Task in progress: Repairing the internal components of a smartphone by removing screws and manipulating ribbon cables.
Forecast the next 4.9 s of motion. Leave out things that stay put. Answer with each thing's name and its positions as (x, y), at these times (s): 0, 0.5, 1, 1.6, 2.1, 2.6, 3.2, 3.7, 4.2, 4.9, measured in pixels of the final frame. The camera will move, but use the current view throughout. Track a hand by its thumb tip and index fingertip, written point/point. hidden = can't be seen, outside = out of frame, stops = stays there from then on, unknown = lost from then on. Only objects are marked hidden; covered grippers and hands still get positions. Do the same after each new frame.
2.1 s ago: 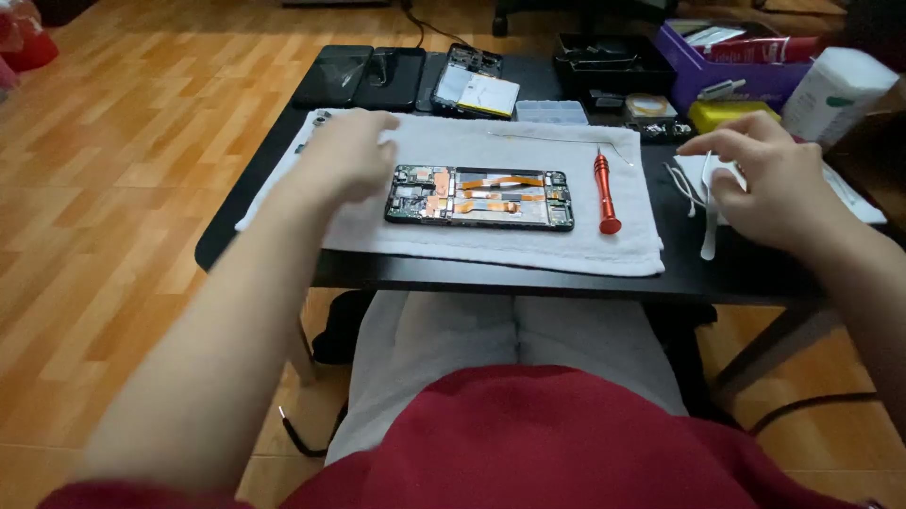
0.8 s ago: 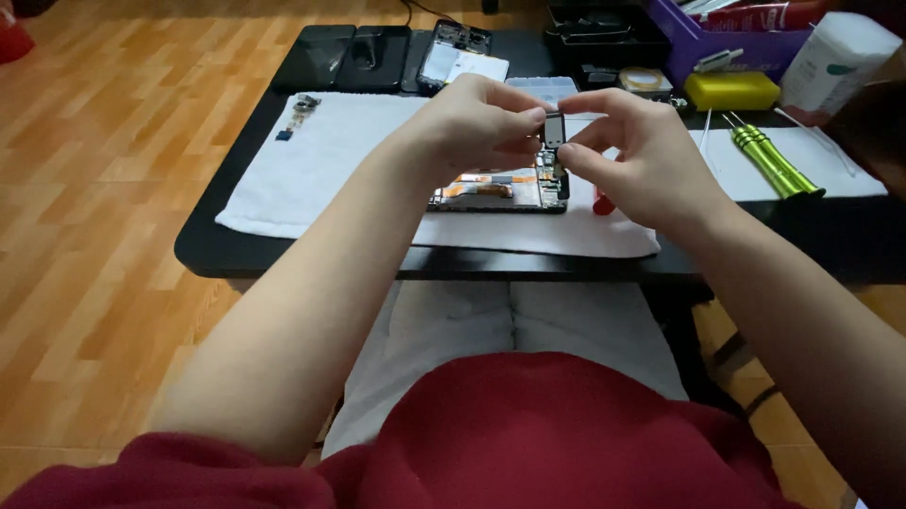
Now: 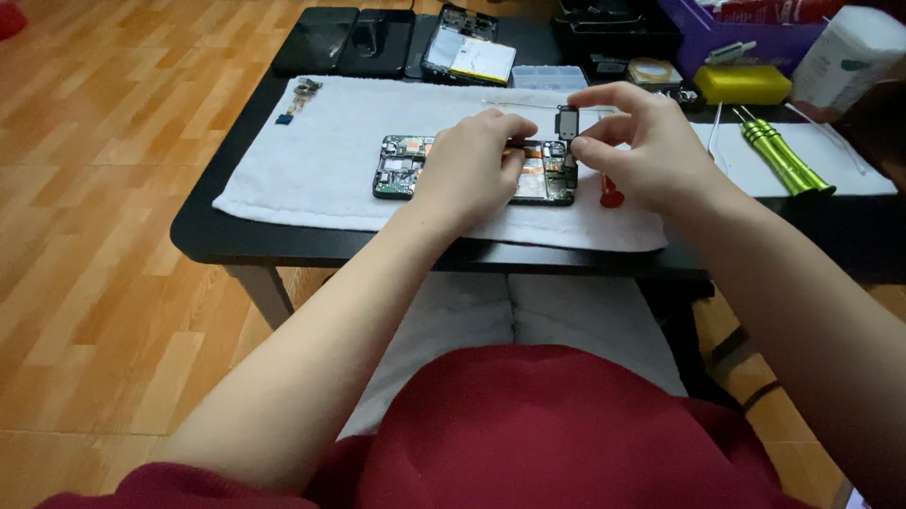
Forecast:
black phone speaker module: (568, 136) (584, 139) (575, 139) (555, 164) (572, 155) (566, 152) (562, 157) (561, 158) (587, 141) (563, 155)
left hand: (517, 148)/(535, 131) (536, 140)/(537, 156) (538, 102)/(532, 129) (565, 100)/(563, 125) (576, 103)/(534, 112) (572, 100)/(554, 123) (567, 99)/(556, 128) (562, 102)/(546, 133) (542, 91)/(558, 103) (548, 113)/(559, 114)
right hand: (576, 144)/(567, 105) (590, 122)/(619, 99) (585, 168)/(590, 134) (574, 191)/(566, 167) (572, 161)/(578, 171) (565, 158)/(571, 177) (560, 165)/(568, 171) (562, 166)/(567, 170) (588, 136)/(584, 159) (565, 159)/(569, 172)

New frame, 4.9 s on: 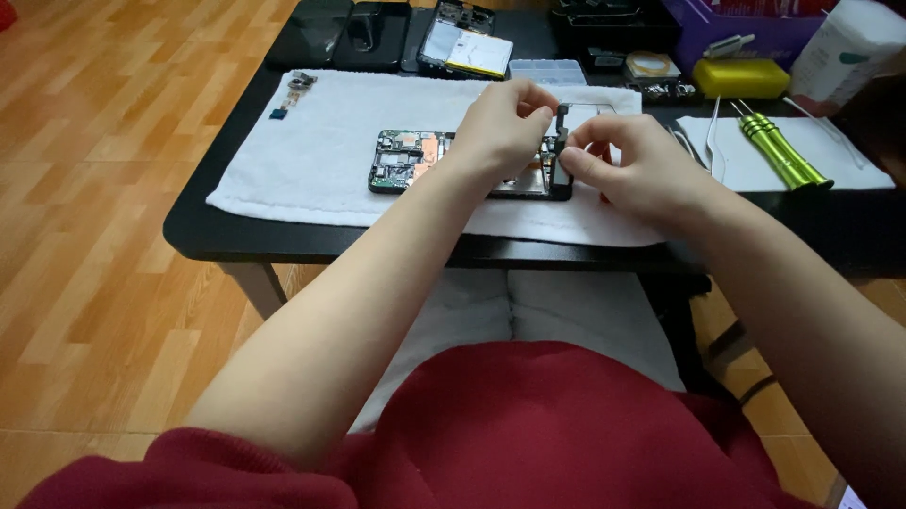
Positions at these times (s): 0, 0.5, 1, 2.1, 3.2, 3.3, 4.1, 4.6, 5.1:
black phone speaker module: (561, 150) (556, 168) (555, 172) (551, 174) (555, 168) (558, 168) (552, 169) stops
left hand: (545, 108)/(557, 109) (556, 123)/(551, 122) (552, 128)/(545, 131) (508, 142)/(517, 135) (548, 167)/(542, 162) (551, 166)/(547, 160) (561, 176)/(536, 169) (556, 176)/(545, 127) (551, 179)/(539, 137)
right hand: (563, 154)/(567, 167) (558, 159)/(564, 164) (557, 176)/(559, 155) (556, 185)/(547, 181) (548, 187)/(548, 127) (552, 189)/(547, 126) (547, 72)/(533, 75) (531, 83)/(519, 76) (532, 65)/(528, 82)

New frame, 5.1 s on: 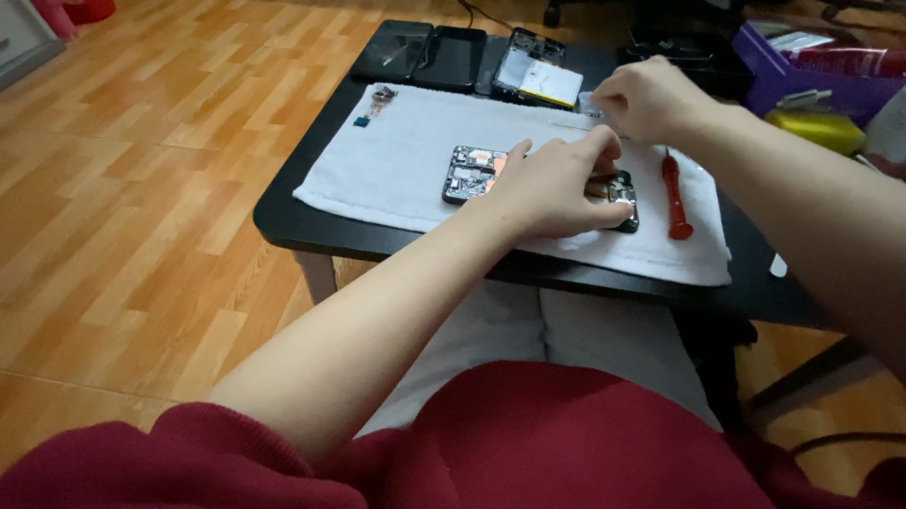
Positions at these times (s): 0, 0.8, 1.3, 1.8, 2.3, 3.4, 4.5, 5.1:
right hand: (606, 97)/(599, 113) (605, 112)/(594, 121) (595, 114)/(590, 115) (608, 120)/(589, 108) (601, 120)/(597, 121) (602, 143)/(593, 121) (608, 106)/(608, 102) (637, 165)/(640, 175)

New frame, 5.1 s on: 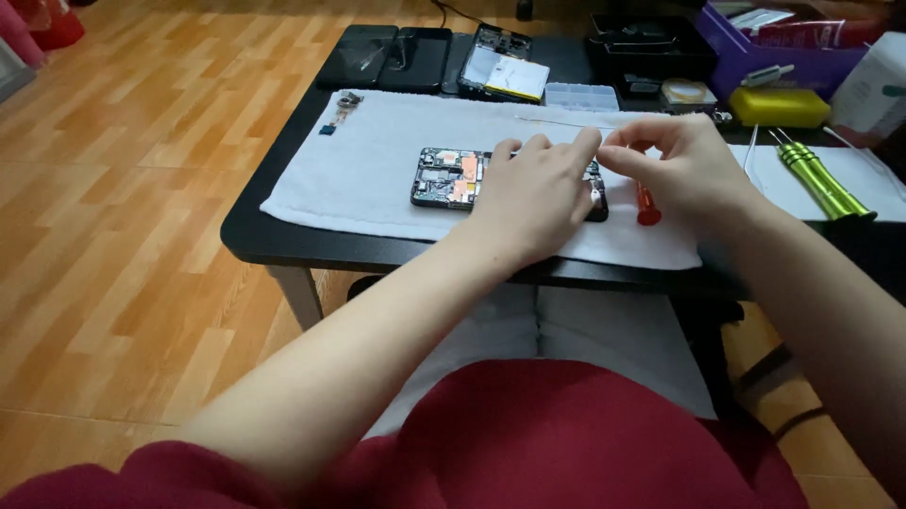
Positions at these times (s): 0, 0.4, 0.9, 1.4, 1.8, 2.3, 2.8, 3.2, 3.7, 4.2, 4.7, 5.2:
red precision screwdriver: (644, 195) (644, 195) (644, 195) (643, 181) (692, 65) (661, 71) (655, 72) (662, 73) (661, 76) (651, 77) (640, 76) (624, 72)
left hand: (582, 185)/(589, 153) (586, 169)/(585, 164) (573, 166)/(583, 165) (583, 165)/(584, 149) (567, 151)/(568, 148) (577, 151)/(574, 147) (582, 152)/(576, 145) (582, 152)/(575, 147) (584, 148)/(576, 152) (583, 168)/(576, 160) (592, 186)/(582, 179) (590, 191)/(584, 185)
right hand: (599, 155)/(603, 164) (595, 161)/(590, 166) (594, 158)/(587, 161) (651, 170)/(618, 167) (661, 88)/(653, 82) (616, 89)/(623, 90) (608, 98)/(618, 91) (614, 96)/(619, 95) (615, 98)/(620, 95) (609, 96)/(617, 97) (600, 97)/(607, 101) (592, 101)/(595, 104)

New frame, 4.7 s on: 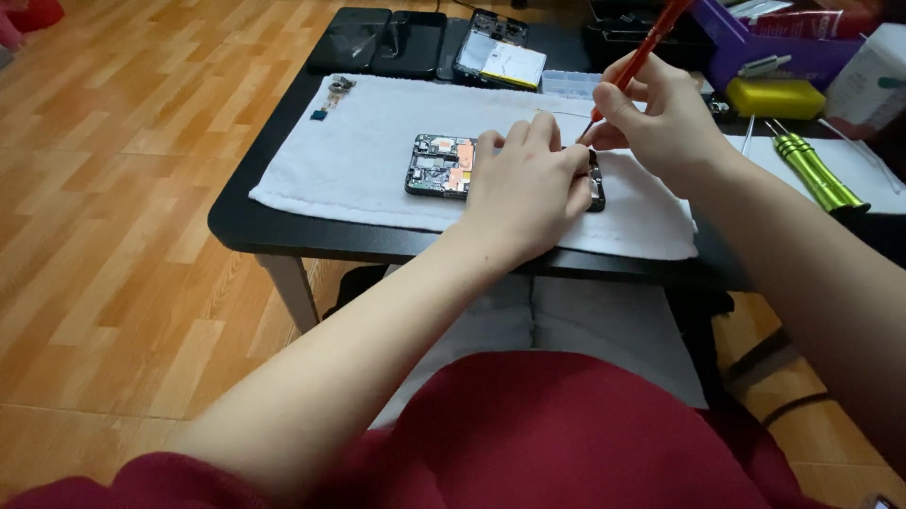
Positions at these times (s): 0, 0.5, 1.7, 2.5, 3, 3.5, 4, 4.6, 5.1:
red precision screwdriver: (634, 65) (619, 61) (616, 62) (592, 52) (605, 52) (620, 49) (606, 51) (602, 59) (613, 59)
left hand: (584, 178)/(575, 171) (582, 183)/(577, 176) (590, 186)/(578, 184) (580, 171)/(574, 178) (579, 169)/(580, 175) (578, 172)/(578, 176) (580, 170)/(576, 180) (591, 155)/(574, 176) (605, 109)/(591, 98)
right hand: (594, 88)/(601, 92) (585, 91)/(588, 95) (573, 103)/(591, 106) (592, 79)/outside (579, 85)/outside (579, 95)/outside (591, 84)/outside (557, 92)/(606, 99) (557, 85)/(611, 103)

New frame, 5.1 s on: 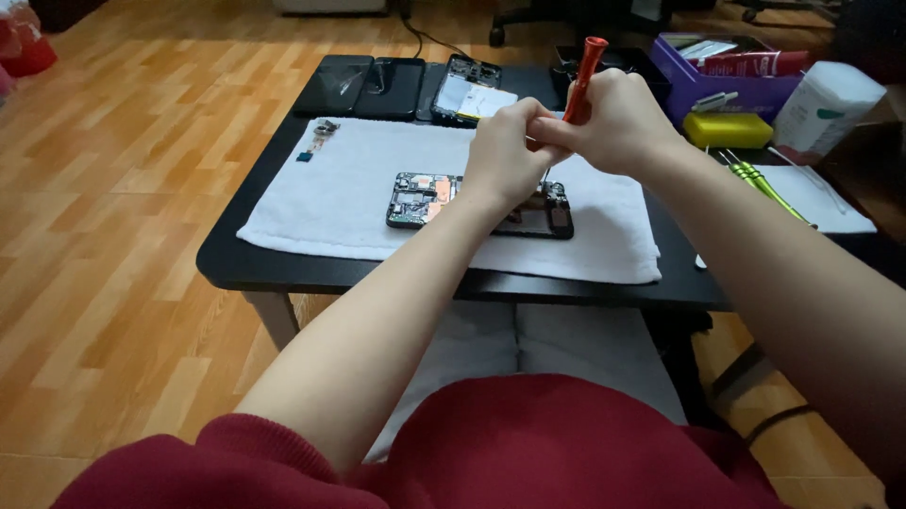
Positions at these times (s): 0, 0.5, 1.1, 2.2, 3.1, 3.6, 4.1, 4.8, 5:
left hand: (572, 145)/(559, 135) (566, 140)/(582, 133) (587, 141)/(549, 132) (581, 142)/(557, 134) (557, 129)/(571, 142) (561, 125)/(580, 133) (577, 142)/(561, 131) (572, 134)/(591, 144) (577, 160)/(568, 144)
right hand: (527, 124)/(577, 140) (560, 116)/(555, 111) (529, 118)/(563, 137) (546, 110)/(572, 132) (557, 220)/(568, 160) (560, 220)/(548, 127) (558, 221)/(540, 127) (555, 222)/(547, 132) (557, 222)/(546, 134)

